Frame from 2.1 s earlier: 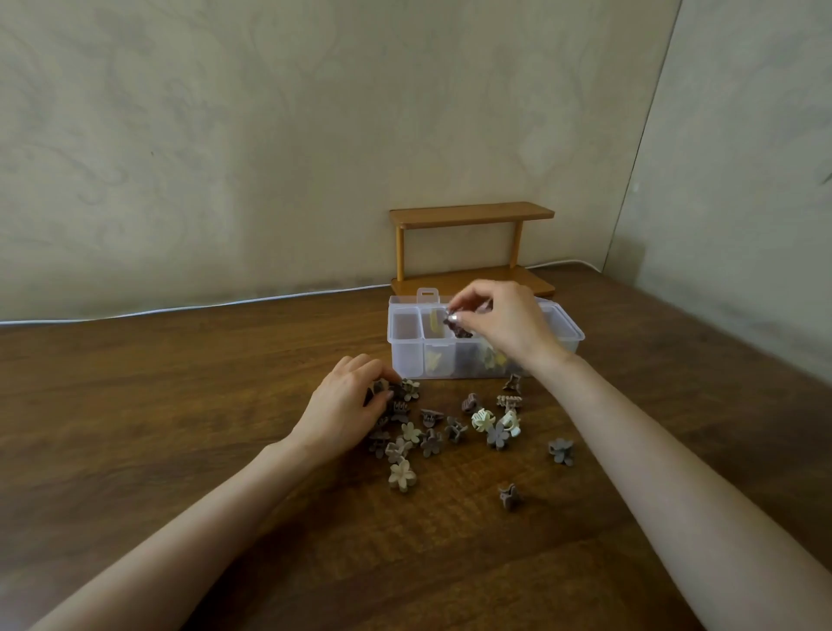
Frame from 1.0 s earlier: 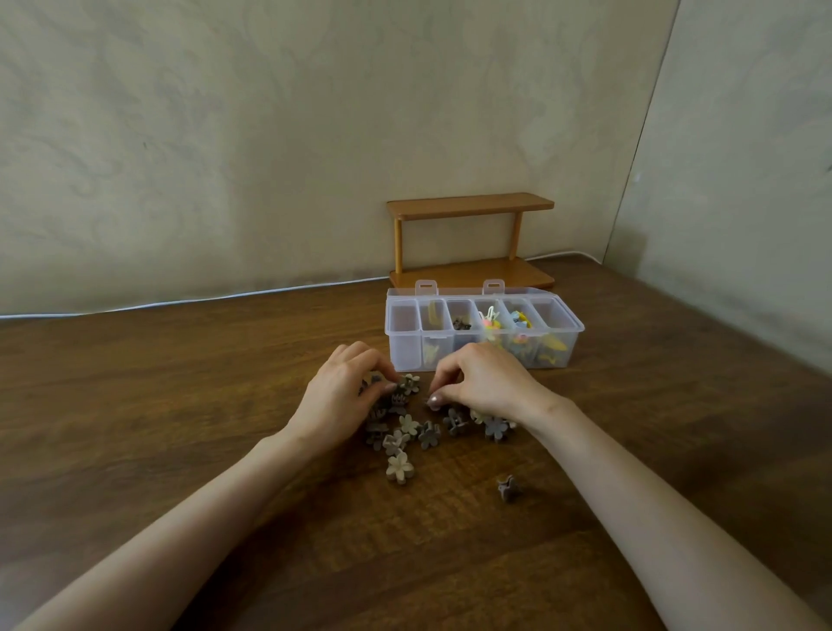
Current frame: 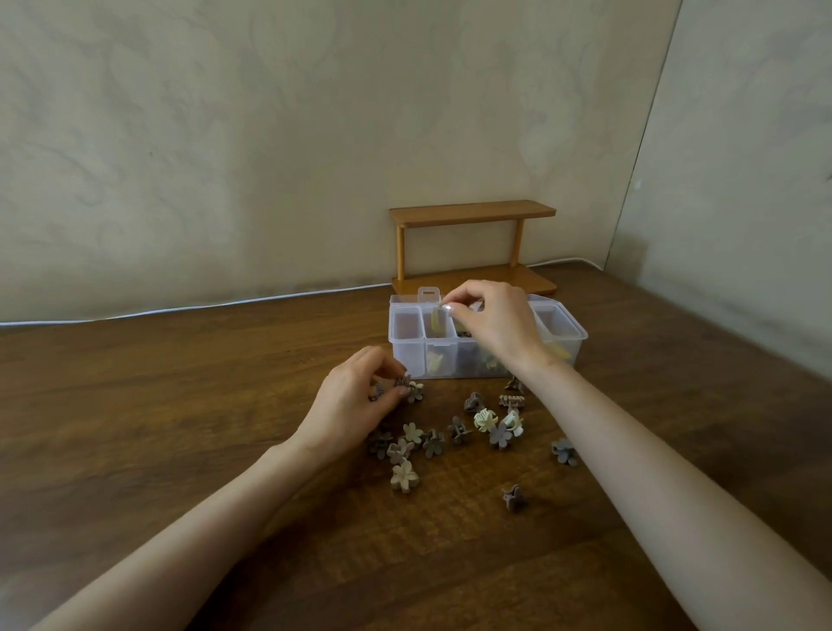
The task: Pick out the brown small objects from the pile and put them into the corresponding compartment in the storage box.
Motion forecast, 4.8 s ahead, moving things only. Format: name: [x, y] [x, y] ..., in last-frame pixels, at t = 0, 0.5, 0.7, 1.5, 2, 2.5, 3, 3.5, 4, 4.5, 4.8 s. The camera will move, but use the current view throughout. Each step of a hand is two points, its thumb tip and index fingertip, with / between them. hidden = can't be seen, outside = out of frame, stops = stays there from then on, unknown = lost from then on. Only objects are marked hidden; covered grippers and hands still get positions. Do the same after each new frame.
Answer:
brown flower hair clip: [402, 384] [407, 377] [406, 372] [418, 324] hidden hidden hidden hidden hidden hidden hidden
brown flower hair clip: hidden hidden hidden [379, 391] [379, 391] [374, 392] [390, 368] [424, 320] hidden hidden hidden
mauve-brown flower hair clip: [473, 403] [473, 403] [473, 403] [473, 403] [473, 403] [473, 403] [473, 403] [471, 396] [468, 388] [465, 381] [469, 345]
left hand: [405, 388]/[404, 374] [404, 381]/[415, 364] [408, 373]/[408, 359] [416, 325]/[413, 307] [407, 310]/[405, 299] [377, 401]/[394, 387] [385, 371]/[395, 360] [422, 311]/[419, 307] [426, 306]/[425, 303] [397, 345]/[399, 333] [391, 351]/[399, 343]
right hand: [447, 303]/[441, 302] [447, 421]/[438, 407] [460, 444]/[438, 419] [446, 402]/[445, 398] [459, 371]/[454, 369] [451, 379]/[447, 379] [451, 378]/[447, 378] [464, 397]/[458, 390] [463, 395]/[453, 387] [461, 392]/[448, 367] [464, 354]/[458, 325]

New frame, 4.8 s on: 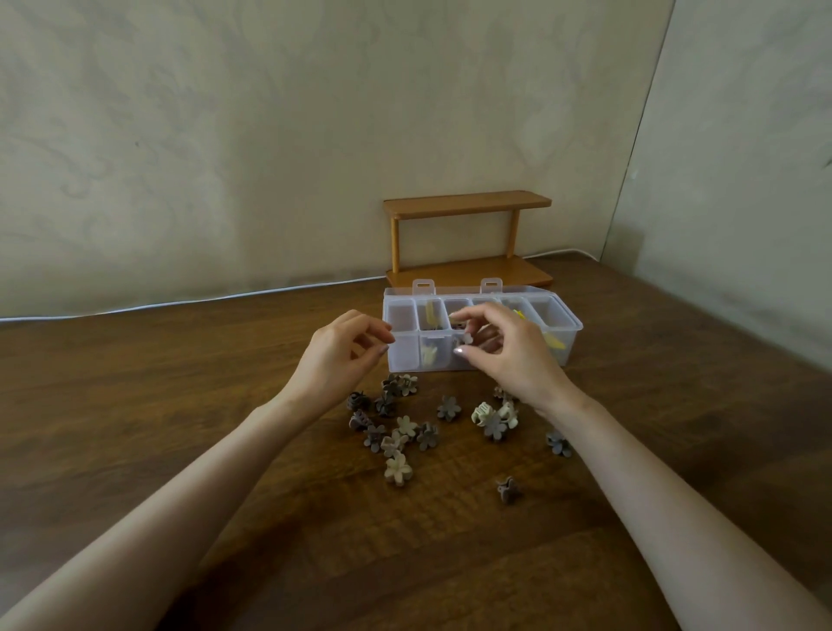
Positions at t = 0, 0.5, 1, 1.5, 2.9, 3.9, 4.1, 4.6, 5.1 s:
mauve-brown flower hair clip: [463, 337] [449, 313] hidden hidden hidden hidden hidden hidden hidden
dark brown flower hair clip: [358, 402] [358, 402] [356, 402] [387, 354] [428, 326] hidden hidden hidden hidden
mauve-brown flower hair clip: [359, 420] [359, 420] [359, 420] [359, 420] [362, 390] hidden hidden hidden hidden
brown flower hair clip: hidden hidden hidden hidden hidden hidden hidden [511, 377] [529, 374]
left hand: [385, 344]/[392, 336] [373, 334]/[381, 327] [368, 402]/[370, 390] [385, 361]/[394, 340] [369, 398]/[371, 389] [424, 301]/[423, 302] [422, 311]/[425, 310] [452, 359]/[458, 352] [499, 383]/[513, 374]
right hand: [459, 347]/[452, 317] [431, 319]/[426, 303] [457, 334]/[444, 330] [473, 339]/[461, 333] [450, 356]/[437, 355] [462, 344]/[449, 339] [470, 335]/[457, 330] [517, 341]/[499, 336] [519, 380]/[512, 364]

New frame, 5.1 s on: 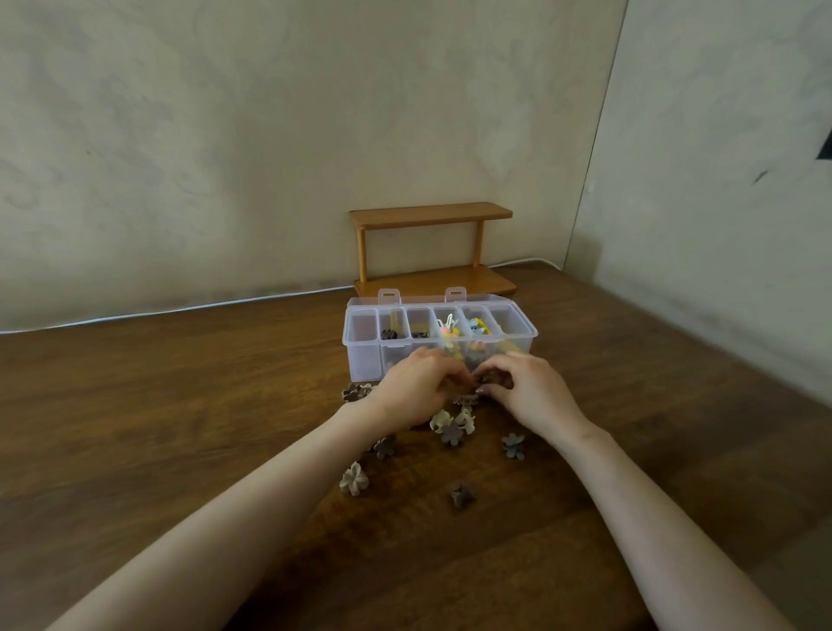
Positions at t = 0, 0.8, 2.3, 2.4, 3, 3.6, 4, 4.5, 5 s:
tan flower hair clip: [465, 399] [440, 384] [395, 329] hidden hidden hidden hidden hidden hidden
cream flower hair clip: [465, 422] [465, 422] [465, 422] [465, 422] [465, 422] [389, 320] hidden hidden hidden
brown flower hair clip: [486, 380] [467, 390] stops
left hand: [458, 390]/[472, 380] [438, 386]/[445, 365] [381, 309]/[395, 307] [387, 319]/[400, 316] [465, 415]/[464, 396] [403, 313]/[397, 309] [386, 302]/[386, 299] [422, 356]/[427, 349] [469, 503]/[473, 473]

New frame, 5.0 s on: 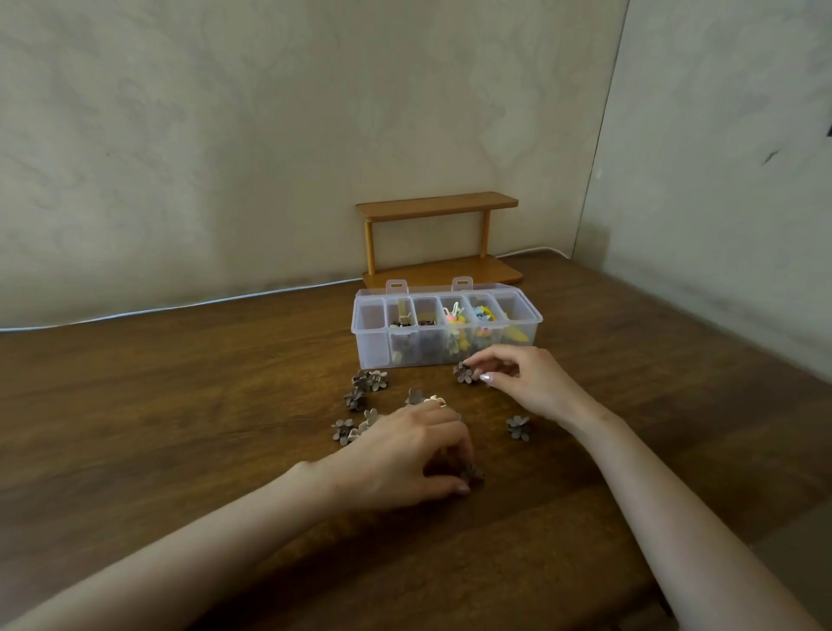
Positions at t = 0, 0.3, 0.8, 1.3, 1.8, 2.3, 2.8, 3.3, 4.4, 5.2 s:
brown flower hair clip: [471, 476] [427, 378] hidden hidden hidden hidden hidden hidden hidden hidden
brown flower hair clip: [361, 381] [361, 381] [361, 381] [362, 381] [359, 351] [362, 306] [374, 341] hidden hidden hidden
brown flower hair clip: [464, 373] [464, 373] [464, 373] [464, 373] [438, 375] [426, 371] [412, 366] [404, 338] hidden hidden
dark brown flower hair clip: [355, 399] [355, 399] [355, 399] [355, 399] [355, 399] [355, 399] [355, 399] [355, 399] [345, 375] hidden
left hand: [474, 480]/[478, 452] [429, 387]/[435, 376] [391, 299]/[391, 285] [370, 377]/[365, 371] [363, 351]/[361, 343] [368, 308]/[359, 302] [371, 320]/[370, 321] [374, 324]/[374, 326] [351, 372]/[352, 363] [337, 312]/[334, 302]
right hand: [482, 375]/[463, 362] [482, 373]/[466, 362] [484, 373]/[467, 361] [482, 376]/[464, 362] [448, 379]/[431, 360] [410, 382]/[399, 379] [410, 365]/[399, 364] [422, 337]/[406, 328] [408, 339]/[399, 338] [370, 377]/[374, 368]

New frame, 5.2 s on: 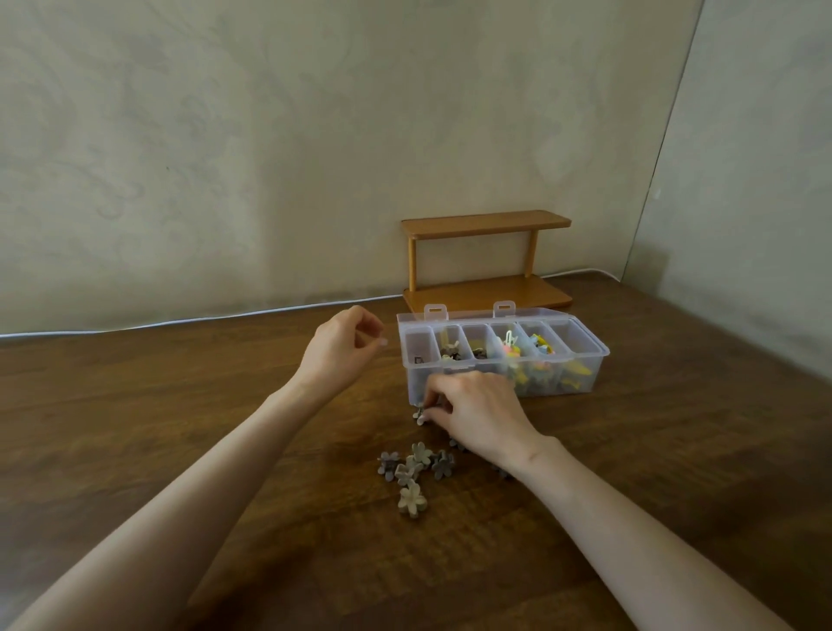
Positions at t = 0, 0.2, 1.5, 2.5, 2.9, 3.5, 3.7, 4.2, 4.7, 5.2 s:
gray-brown flower hair clip: [461, 436] [461, 436] [461, 436] [461, 436] [461, 436] [461, 436] [461, 436] [463, 437] [420, 367] [420, 350]
gray-brown flower hair clip: [389, 464] [389, 464] [392, 462] [420, 357] hidden hidden hidden hidden hidden hidden
beige flower hair clip: [420, 455] [420, 455] [420, 455] [425, 455] [426, 452] [426, 347] hidden hidden hidden hidden
left hand: [385, 335]/[381, 323] [381, 358]/[380, 349] [392, 465]/[404, 448] [421, 324]/[411, 311] [384, 353]/[381, 342] [385, 367]/[390, 360] [391, 368]/[396, 359] [468, 429]/[456, 413] [414, 360]/[410, 361] [418, 320]/[409, 321]
right hand: [417, 406]/[421, 396] [422, 401]/[422, 400] [437, 391]/[430, 390] [417, 447]/[409, 442] [418, 443]/[416, 442] [425, 335]/[426, 328] [444, 337]/[440, 331] [472, 380]/[468, 378] [472, 441]/[465, 424] [469, 443]/[463, 432]

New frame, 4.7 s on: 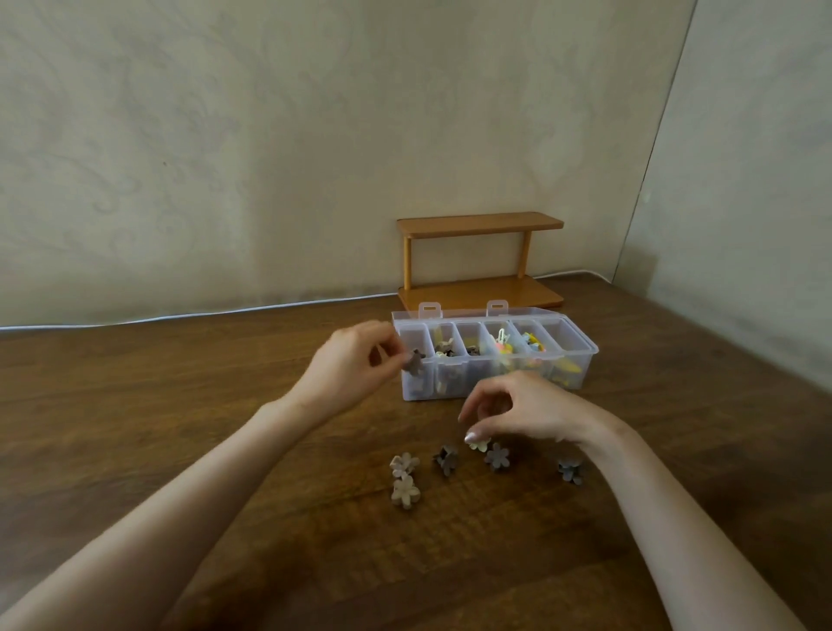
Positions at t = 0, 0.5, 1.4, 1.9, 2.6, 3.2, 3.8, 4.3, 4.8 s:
cream flower hair clip: [477, 441] [479, 440] [416, 349] stops
tan flower hair clip: [403, 464] [403, 464] [403, 464] [403, 464] [406, 444] [414, 340] [415, 340] hidden hidden
gray-brown flower hair clip: [446, 459] [446, 459] [446, 459] [446, 459] [444, 459] [443, 445] [446, 416] [448, 407] [444, 354]
left hand: [409, 356]/[404, 357] [413, 318]/[404, 319] [375, 346]/[376, 342] [406, 399]/[402, 397] [406, 449]/[410, 436] [403, 317]/[411, 313] [399, 329]/[421, 326] [399, 339]/[421, 346] [376, 331]/[404, 325]
right hand: [464, 435]/[457, 419] [462, 437]/[456, 427] [416, 332]/[410, 316] [454, 370]/[445, 362] [443, 457]/[433, 444] [439, 442]/[435, 431] [448, 414]/[441, 402] [449, 407]/[444, 393] [446, 349]/[445, 343]

